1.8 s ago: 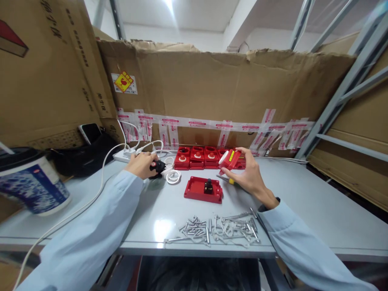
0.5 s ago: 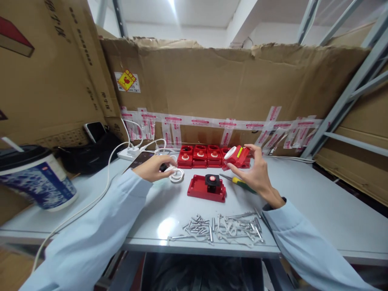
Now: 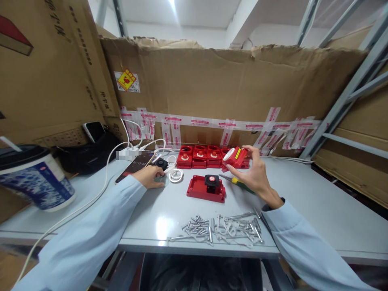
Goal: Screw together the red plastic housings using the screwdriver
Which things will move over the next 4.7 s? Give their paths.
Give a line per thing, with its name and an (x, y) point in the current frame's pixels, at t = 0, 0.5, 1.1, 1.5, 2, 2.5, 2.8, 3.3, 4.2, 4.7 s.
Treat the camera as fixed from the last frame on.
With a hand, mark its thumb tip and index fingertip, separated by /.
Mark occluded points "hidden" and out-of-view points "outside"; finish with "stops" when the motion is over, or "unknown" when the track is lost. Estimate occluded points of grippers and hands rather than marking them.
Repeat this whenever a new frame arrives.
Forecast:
red housing cover with white ring: (235, 157) (238, 156) (239, 156) (239, 157) (239, 156) (239, 156) (239, 156) (239, 156) (208, 179) (208, 182)
small clear plate: (159, 179) (188, 172) (212, 178) (212, 178) (212, 178) (212, 178) (212, 178) (212, 178) hidden hidden
left hand: (164, 184)/(164, 177) (189, 178)/(193, 167) (212, 184)/(219, 171) (212, 184)/(219, 172) (213, 184)/(219, 174) (213, 184)/(218, 176) (213, 184)/(218, 176) (214, 184)/(219, 174) (206, 192)/(212, 169) (206, 194)/(212, 171)
right hand: (229, 166)/(243, 148) (231, 165)/(246, 146) (232, 165)/(246, 145) (232, 166)/(246, 146) (231, 166)/(245, 146) (231, 166)/(245, 146) (231, 166)/(245, 146) (232, 165)/(246, 146) (214, 193)/(212, 176) (215, 192)/(213, 181)

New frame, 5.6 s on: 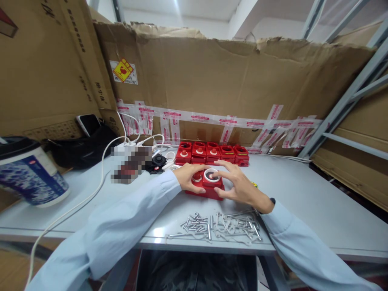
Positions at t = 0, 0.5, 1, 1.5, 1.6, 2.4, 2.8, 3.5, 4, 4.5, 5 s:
green and yellow screwdriver: (255, 185) (255, 185) (255, 185) (255, 185) (255, 185) (255, 185) (236, 179) (234, 187) (220, 198) stops
left hand: (204, 192)/(212, 170) (205, 195)/(212, 173) (204, 199)/(208, 176) (203, 199)/(201, 179) stops
right hand: (217, 190)/(211, 178) (216, 193)/(209, 177) (215, 197)/(212, 184) (219, 195)/(213, 169) (222, 191)/(216, 170) (227, 192)/(219, 173) (242, 187)/(241, 182) (235, 173)/(239, 175) (217, 192)/(224, 188) (217, 191)/(223, 188) (219, 186)/(225, 185)

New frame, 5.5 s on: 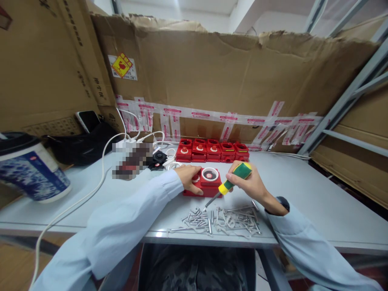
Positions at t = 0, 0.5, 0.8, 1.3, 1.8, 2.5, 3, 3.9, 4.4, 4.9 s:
green and yellow screwdriver: (225, 188) (225, 187) (225, 186) (224, 186) (226, 184) (249, 163) (243, 160) (239, 162) (234, 160) (223, 153)
small silver screw: (204, 209) (204, 209) (204, 209) (203, 209) (204, 206) (220, 177) stops
right hand: (225, 177)/(230, 178) (225, 174)/(230, 176) (226, 174)/(232, 176) (225, 171)/(230, 175) (227, 169)/(231, 174) (256, 149)/(259, 156) (246, 148)/(250, 153) (240, 151)/(243, 156) (235, 149)/(239, 155) (217, 140)/(218, 131)

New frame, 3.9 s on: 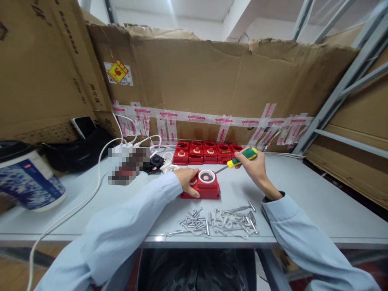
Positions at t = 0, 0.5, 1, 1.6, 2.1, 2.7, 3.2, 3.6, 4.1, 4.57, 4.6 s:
green and yellow screwdriver: (233, 163) (228, 161) (218, 155) stops
right hand: (234, 152)/(237, 157) (229, 151)/(234, 157) (212, 143)/(213, 134) (212, 144)/(212, 136) (221, 139)/(217, 136) (215, 138)/(211, 138) (216, 139)/(212, 139) (218, 139)/(212, 137) (219, 140)/(214, 138) (214, 141)/(214, 140) (213, 141)/(214, 141)

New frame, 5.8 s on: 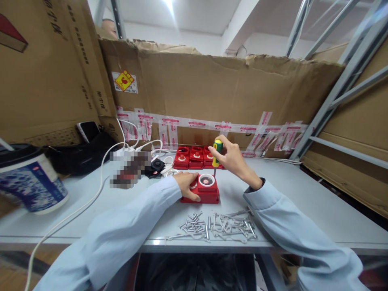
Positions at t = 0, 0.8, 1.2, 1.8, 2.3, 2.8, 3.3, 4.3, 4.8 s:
left hand: (199, 201)/(198, 181) (215, 194)/(214, 172) (212, 199)/(209, 182) stops
right hand: (210, 148)/(214, 146) (213, 149)/(217, 148) (213, 149)/(214, 144) (214, 149)/(214, 145) (216, 151)/(216, 146) (216, 155)/(217, 149) (217, 155)/(220, 149) (220, 154)/(226, 155) (215, 148)/(218, 149)

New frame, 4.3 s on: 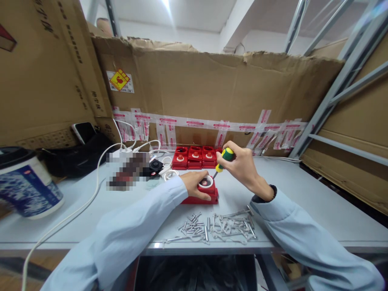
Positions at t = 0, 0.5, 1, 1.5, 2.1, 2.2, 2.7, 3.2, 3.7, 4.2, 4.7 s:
right hand: (218, 154)/(224, 155) (213, 148)/(217, 149) (213, 146)/(215, 147) (211, 149)/(207, 145) (214, 147)/(217, 147) (213, 147)/(216, 147) (212, 145)/(217, 147) (215, 145)/(218, 147) (208, 148)/(212, 147) (215, 144)/(219, 144) (215, 146)/(218, 146)

